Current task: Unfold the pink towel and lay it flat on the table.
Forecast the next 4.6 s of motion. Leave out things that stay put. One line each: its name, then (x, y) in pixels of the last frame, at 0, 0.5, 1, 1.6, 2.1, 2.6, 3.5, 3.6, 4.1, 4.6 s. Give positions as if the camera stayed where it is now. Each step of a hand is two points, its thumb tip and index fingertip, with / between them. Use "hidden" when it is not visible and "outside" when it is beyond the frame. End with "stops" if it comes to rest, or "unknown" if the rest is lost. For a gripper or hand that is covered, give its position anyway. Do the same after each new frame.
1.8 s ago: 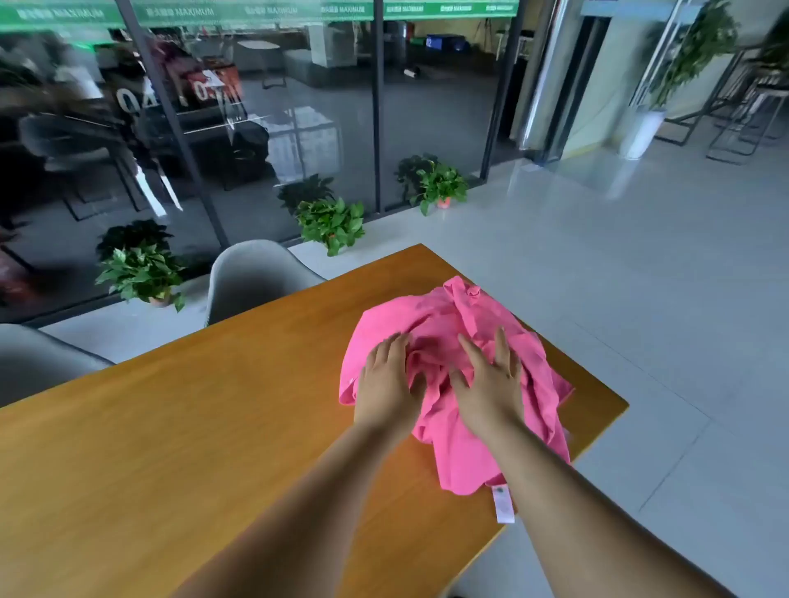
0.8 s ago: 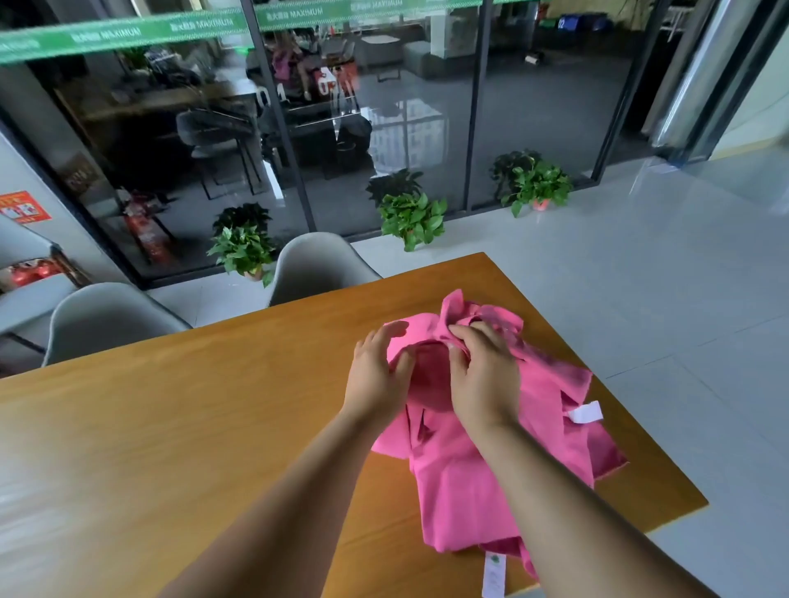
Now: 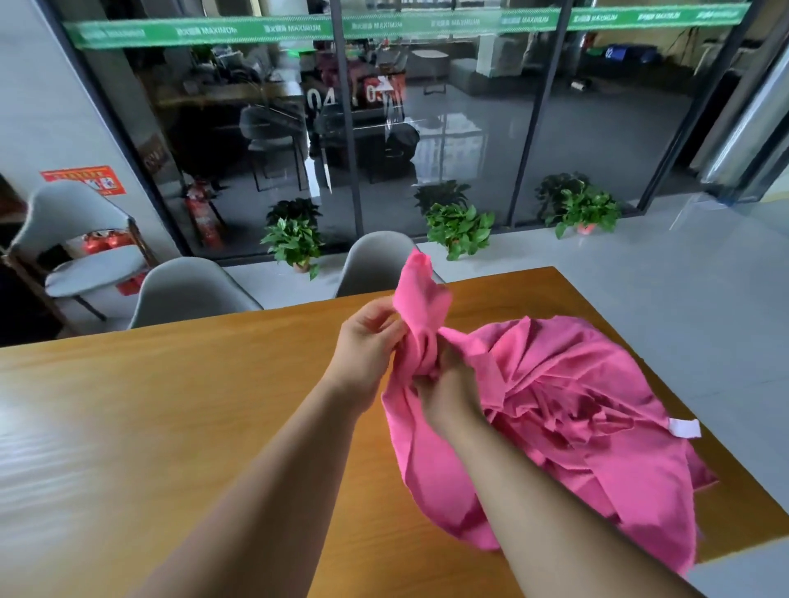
pink towel: (462, 388) (403, 390) (310, 380) (137, 453) (269, 429) (304, 440) (302, 411) (304, 416) (304, 410) (309, 408)
left hand: (406, 323)/(413, 311) (361, 427)/(373, 415) (212, 373)/(217, 360) outside (249, 376)/(239, 374) (311, 428)/(310, 409) (306, 409)/(294, 375) (303, 441)/(294, 417) (273, 476)/(276, 449) (275, 434)/(279, 424)
right hand: (412, 374)/(412, 349) (366, 362)/(361, 354) (275, 369)/(286, 358) (118, 384)/(107, 370) (311, 322)/(307, 319) (371, 414)/(401, 399) (361, 360)/(408, 358) (340, 415)/(384, 402) (389, 354)/(394, 348) (306, 452)/(325, 374)

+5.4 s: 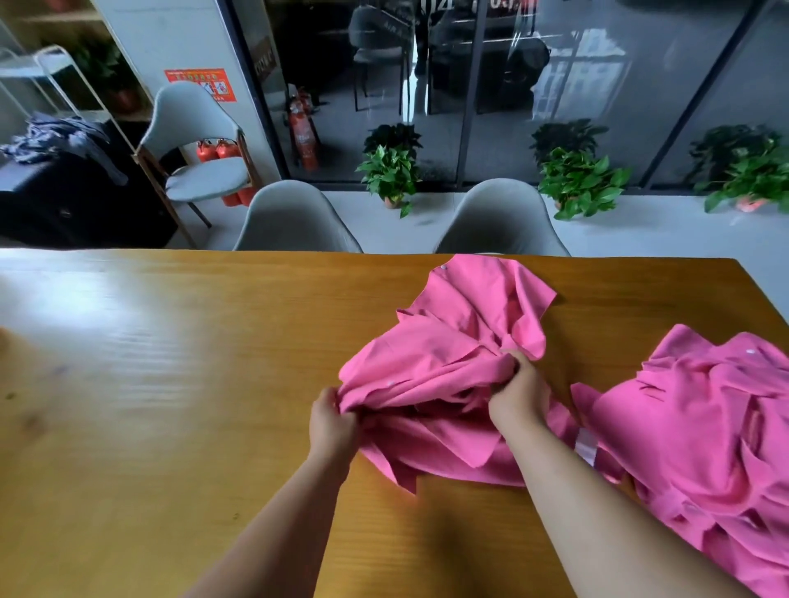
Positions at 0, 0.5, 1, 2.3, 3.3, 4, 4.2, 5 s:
pink towel: (450, 376) (390, 347) (371, 377) (362, 413) (379, 422) (397, 411) (395, 410) (371, 414)
left hand: (355, 417)/(357, 398) (344, 351)/(339, 334) (428, 441)/(419, 387) (407, 459)/(408, 419) (437, 352)/(421, 340) (463, 334)/(444, 309) (455, 336)/(438, 305) (414, 404)/(408, 373)
right hand: (506, 380)/(494, 357) (482, 393)/(486, 345) (502, 422)/(489, 354) (451, 515)/(450, 503) (525, 320)/(547, 319) (489, 333)/(507, 302) (487, 324)/(500, 296) (490, 389)/(506, 368)

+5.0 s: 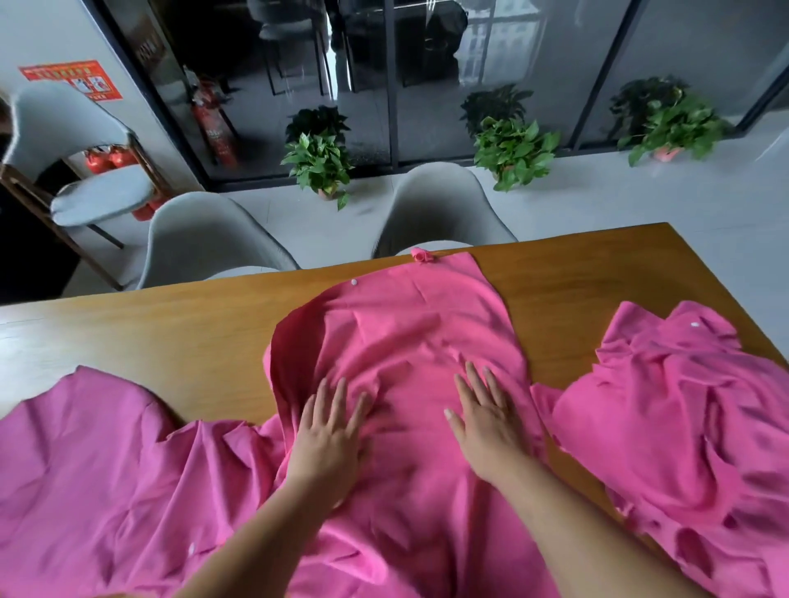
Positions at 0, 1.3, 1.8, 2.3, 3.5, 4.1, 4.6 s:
pink towel: (327, 450) (333, 434) (333, 434) (333, 434) (298, 426) (275, 442) (275, 453)
left hand: (367, 446)/(357, 408) outside outside outside (4, 497)/(13, 451) outside outside
right hand: (447, 413)/(461, 383) outside/(417, 572) outside outside (1, 386)/outside outside outside

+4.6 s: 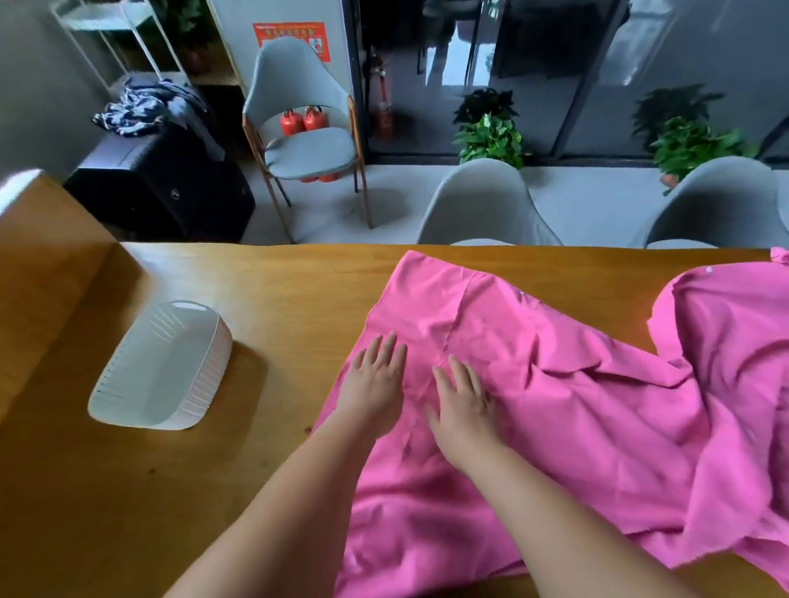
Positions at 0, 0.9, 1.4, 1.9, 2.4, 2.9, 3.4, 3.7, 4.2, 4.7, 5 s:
pink towel: (586, 425) (541, 397) (517, 372) (503, 382) (515, 375) (516, 373) (508, 370) (506, 370) (507, 402) (505, 400) (520, 404)
left hand: (392, 379)/(400, 338) (356, 317)/(341, 294) (338, 320)/(327, 296) (309, 429)/(297, 396) (325, 563)/(314, 518) (259, 538)/(263, 522) outside/(269, 525) (239, 562)/(254, 534) (225, 566)/(247, 535) (239, 554)/(226, 514) (324, 548)/(318, 496)
right hand: (426, 402)/(436, 365) (375, 350)/(377, 323) (360, 357)/(372, 313) (345, 449)/(350, 406) (375, 557)/(374, 532) (371, 500)/(378, 487) (374, 568)/(371, 566) (381, 564)/(372, 554) outside outside outside

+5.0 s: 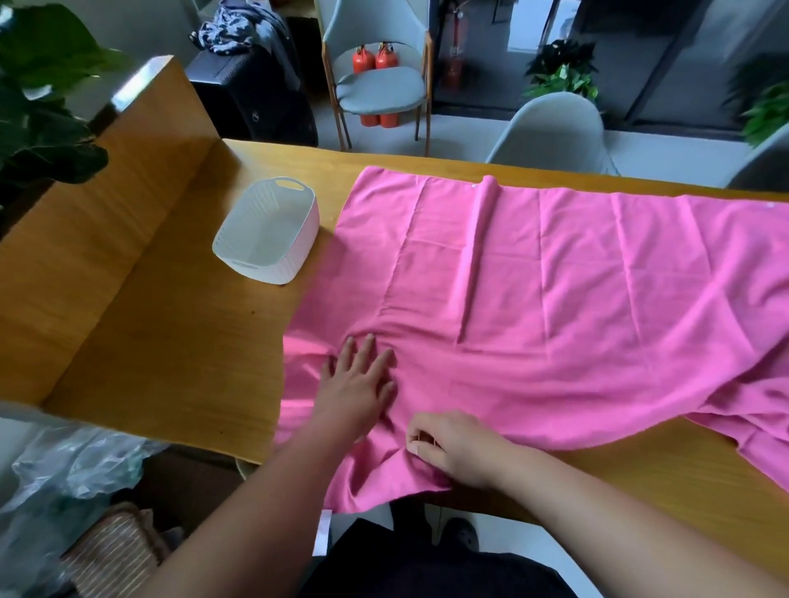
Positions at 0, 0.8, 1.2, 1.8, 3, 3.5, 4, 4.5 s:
pink towel: (567, 321) (600, 328) (638, 355) (662, 368) (679, 395) (625, 383) (659, 383) outside
left hand: (394, 378)/(389, 345) (506, 437)/(495, 392) (582, 525)/(591, 477) (598, 534)/(592, 475) (675, 584)/(630, 560) (681, 499)/(647, 454) outside/(779, 470) outside
right hand: (409, 444)/(411, 443) (627, 462)/(646, 423) (712, 517)/(710, 490) (730, 551)/(718, 519) (754, 555)/(750, 535) outside outside outside

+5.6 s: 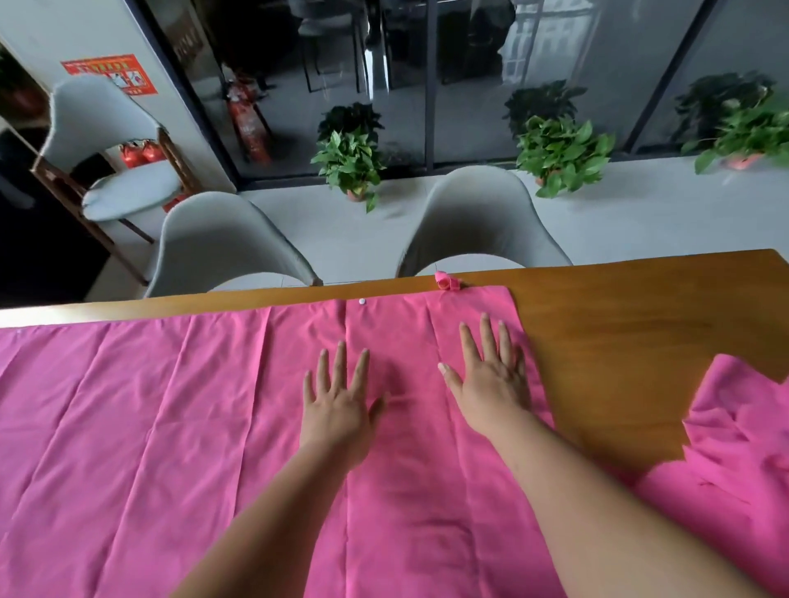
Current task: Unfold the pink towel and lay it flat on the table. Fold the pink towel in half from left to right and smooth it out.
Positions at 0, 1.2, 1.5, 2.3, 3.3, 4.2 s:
pink towel: (234, 450) (253, 448) (227, 514) outside outside outside
left hand: (384, 391)/(362, 346) (398, 420)/(374, 379) (361, 551)/(332, 492) outside outside outside
right hand: (443, 358)/(469, 317) (460, 377)/(485, 344) (443, 537)/(480, 485) outside outside outside

